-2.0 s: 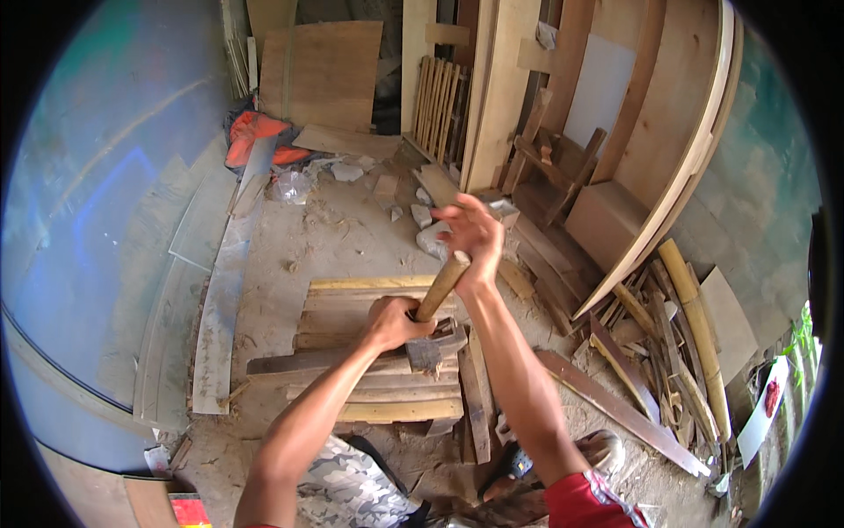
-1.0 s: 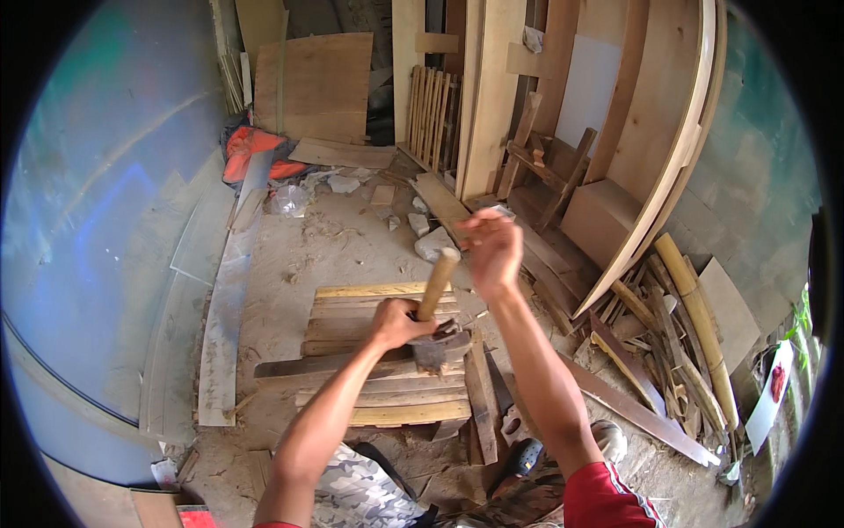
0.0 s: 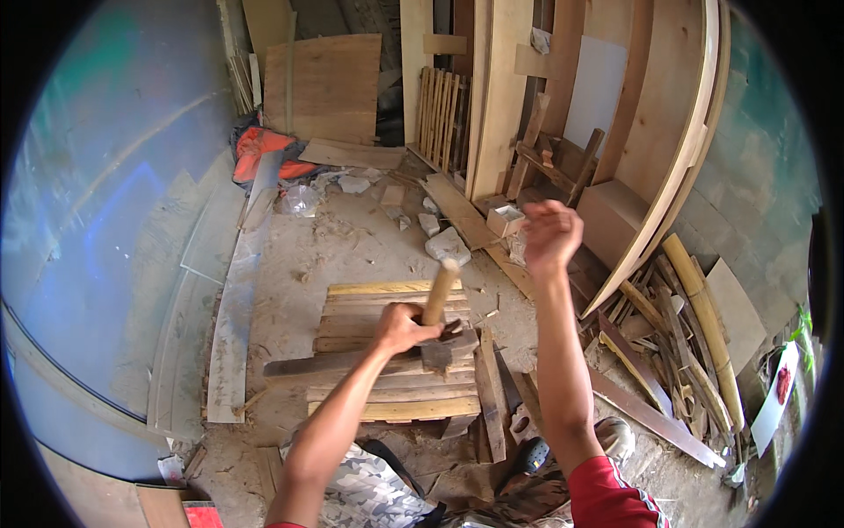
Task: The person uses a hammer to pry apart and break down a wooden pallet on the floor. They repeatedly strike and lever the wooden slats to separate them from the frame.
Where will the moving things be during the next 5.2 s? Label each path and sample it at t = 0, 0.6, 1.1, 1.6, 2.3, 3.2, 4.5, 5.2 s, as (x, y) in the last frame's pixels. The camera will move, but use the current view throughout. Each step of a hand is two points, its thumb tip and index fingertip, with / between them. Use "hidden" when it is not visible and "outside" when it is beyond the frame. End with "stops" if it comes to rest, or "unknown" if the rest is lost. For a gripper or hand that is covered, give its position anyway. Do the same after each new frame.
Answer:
claw hammer with wooden handle: (434, 306) (419, 306) (418, 304) (422, 312) (427, 311) (463, 295) (469, 306) (458, 311)
short wooden block with broken end: (437, 354) (437, 354) (437, 354) (437, 354) (437, 354) (434, 342) (452, 354) (455, 361)
left hand: (439, 327)/(431, 322) (435, 330)/(431, 327) (430, 329)/(427, 327) (428, 329)/(424, 328) (433, 327)/(424, 326) (443, 346)/(400, 327) (459, 366)/(419, 342) (438, 386)/(398, 341)
right hand: (567, 208)/(548, 201) (438, 218)/(413, 219) (444, 211)/(424, 212) (425, 231)/(408, 236) (424, 274)/(412, 281) (512, 250)/(490, 258) (523, 261)/(497, 268) (480, 261)/(464, 277)

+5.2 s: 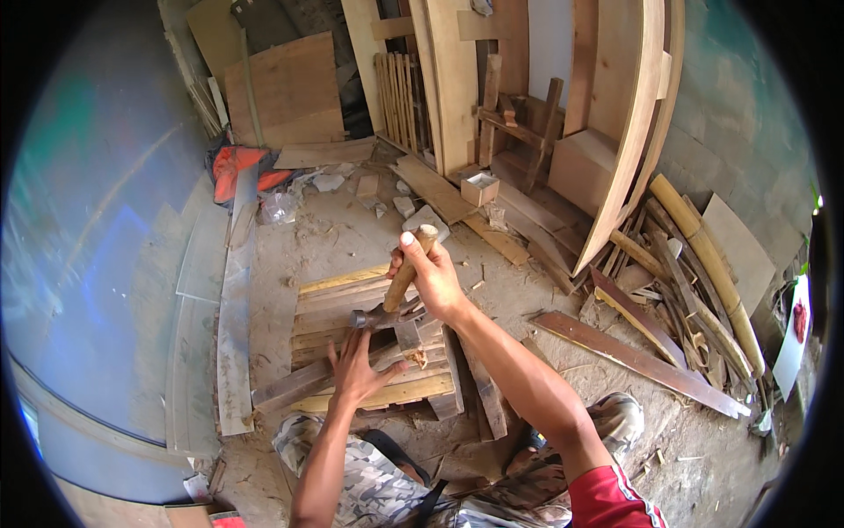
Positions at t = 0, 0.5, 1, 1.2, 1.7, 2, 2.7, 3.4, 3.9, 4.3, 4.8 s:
claw hammer with wooden handle: (397, 289) (399, 290) (397, 295) (396, 293) (400, 283) (390, 288) (316, 338) (397, 364) (473, 406) (490, 425) (498, 455)
short wooden block with broken end: (409, 337) (409, 337) (409, 337) (409, 337) (409, 337) (409, 337) (383, 346) stops
left hand: (409, 368)/(366, 328) (431, 369)/(382, 316) (426, 377)/(383, 325) (341, 329)/(318, 316) (407, 304)/(385, 313) (405, 306)/(388, 319) (339, 331)/(344, 335) (424, 376)/(416, 386) (487, 422)/(467, 429) (491, 441)/(477, 436) (498, 463)/(488, 452)
right hand: (408, 234)/(400, 253) (415, 236)/(412, 249) (414, 243)/(411, 256) (408, 243)/(405, 257) (452, 204)/(415, 225) (406, 181)/(370, 190) (401, 320)/(396, 304) (497, 339)/(501, 337) (570, 348)/(573, 332) (529, 404)/(519, 377) (515, 455)/(516, 451)

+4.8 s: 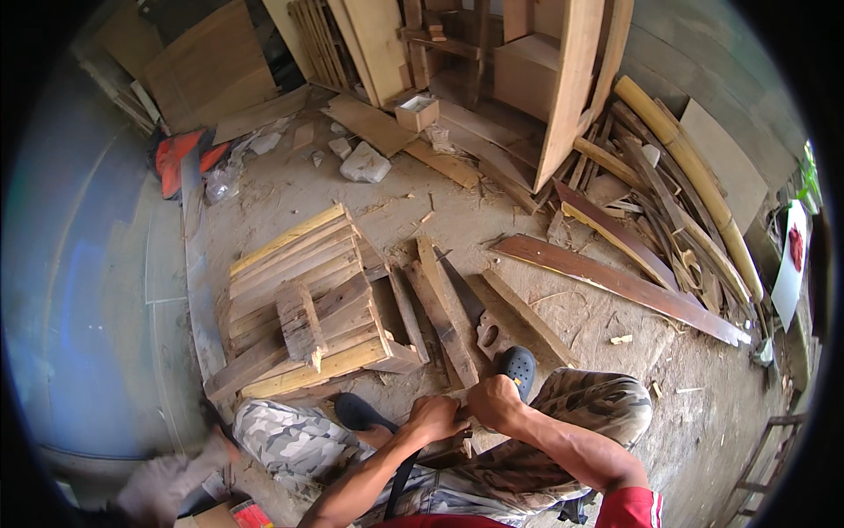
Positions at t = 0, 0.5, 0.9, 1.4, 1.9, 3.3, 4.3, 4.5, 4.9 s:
claw hammer with wooden handle: (464, 413) (496, 370) (488, 356) (520, 374) (520, 390) (514, 379) (507, 384) (511, 381) (519, 370)
short wooden block with broken end: (301, 321) (301, 321) (301, 321) (301, 321) (303, 320) (325, 296) (348, 303) stops
dark weathered plank with pointed end: (290, 341) (290, 341) (290, 341) (290, 341) (290, 341) (325, 323) (330, 329) (334, 338) (335, 337)
left hand: (466, 422)/(454, 409) (283, 326)/(265, 314) (291, 344)/(281, 316) (305, 344)/(285, 303) (303, 342)/(296, 289) (350, 305)/(327, 279) (368, 346)/(339, 313) (375, 357)/(344, 325) (383, 352)/(336, 314)
right hand: (482, 413)/(484, 407) (497, 382)/(485, 374) (497, 369)/(506, 363) (526, 387)/(539, 376) (526, 410)/(542, 400) (511, 388)/(525, 389) (506, 395)/(513, 390) (512, 388)/(516, 391) (530, 368)/(531, 367)

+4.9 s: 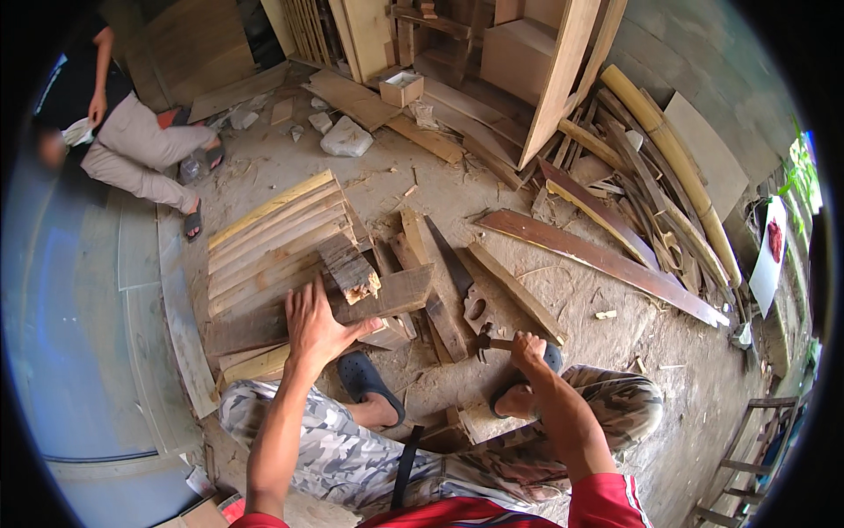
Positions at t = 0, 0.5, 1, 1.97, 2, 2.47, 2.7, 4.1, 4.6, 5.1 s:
claw hammer with wooden handle: (505, 345) (507, 341) (509, 342) (519, 348) (520, 343) (530, 336) (534, 333) (498, 359) (497, 369) (481, 363)
short wooden block with broken end: (348, 268) (336, 265) (281, 265) (475, 358) (481, 351) (546, 316) (540, 320) (527, 328) stops
dark weathered plank with pointed end: (322, 312) (322, 313) (322, 313) (322, 313) (322, 313) (322, 313) (322, 313) (295, 294) (302, 301) (300, 306)
left hand: (377, 324)/(325, 285) (336, 282)/(319, 261) (230, 285)/(241, 280) (420, 373)/(436, 383) (420, 374)/(434, 384) (386, 366)/(379, 363) (404, 325)/(374, 285) (342, 295)/(310, 262) (353, 308)/(315, 272) (358, 316)/(315, 275)
right hand: (516, 342)/(517, 341) (513, 341)/(514, 341) (520, 345)/(525, 336) (487, 382)/(492, 348) (493, 376)/(501, 341) (543, 336)/(558, 309) (547, 338)/(547, 312) (501, 385)/(515, 381) (471, 352)/(485, 346) (474, 320)/(493, 323)

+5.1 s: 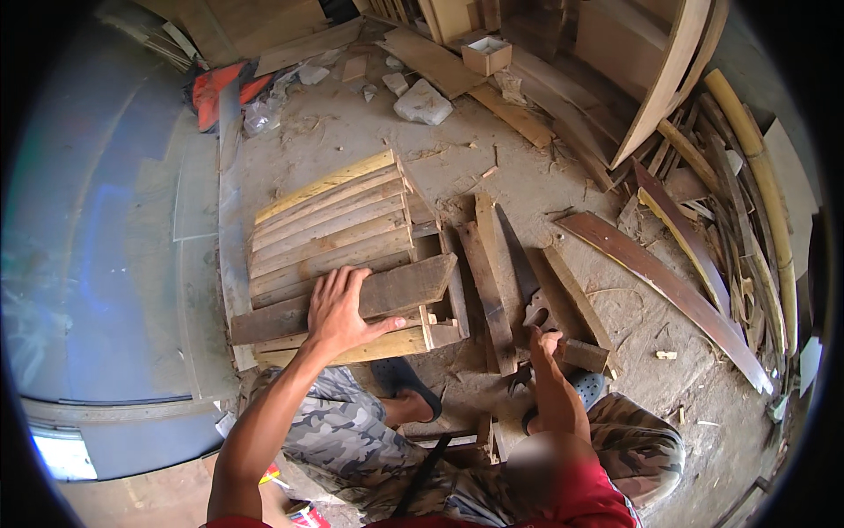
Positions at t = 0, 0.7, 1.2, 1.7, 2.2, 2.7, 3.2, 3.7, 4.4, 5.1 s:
claw hammer with wooden handle: (530, 385) (530, 385) (530, 385) (530, 381) (550, 371) (540, 328) (549, 344) stops
dark weathered plank with pointed end: (346, 300) (340, 299) (341, 298) (341, 298) (341, 298) (341, 298) (341, 298) (334, 302) (341, 297) (336, 279)
hand saw with wooden handle: (525, 276) (555, 259) (591, 319) (638, 305) (654, 325) (644, 322) (613, 304) (479, 334) (453, 351) (455, 348)
left hand: (406, 324)/(366, 269) (408, 312)/(378, 260) (555, 376)/(538, 395) (556, 388)/(550, 397) (561, 386)/(555, 393) (549, 353)/(535, 345) (522, 361)/(519, 352) (433, 287)/(416, 248) (430, 284)/(404, 246) (428, 262)/(403, 227)
right hand: (536, 323)/(555, 330) (564, 274)/(568, 281) (604, 344)/(619, 342) (644, 346)/(660, 341) (659, 369)/(674, 362) (653, 367)/(670, 359) (622, 362)/(638, 345) (489, 425)/(519, 410) (454, 436)/(483, 409) (453, 426)/(478, 395)

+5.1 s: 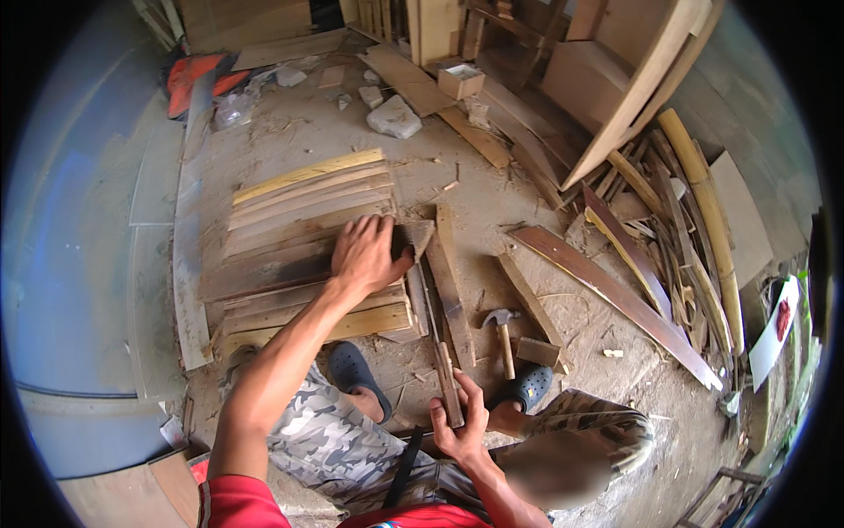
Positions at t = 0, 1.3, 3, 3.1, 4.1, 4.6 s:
left hand: (407, 250)/(385, 218) (396, 261)/(379, 219) (405, 259)/(400, 226) (403, 259)/(399, 227) (400, 255)/(398, 222) (402, 255)/(398, 220)

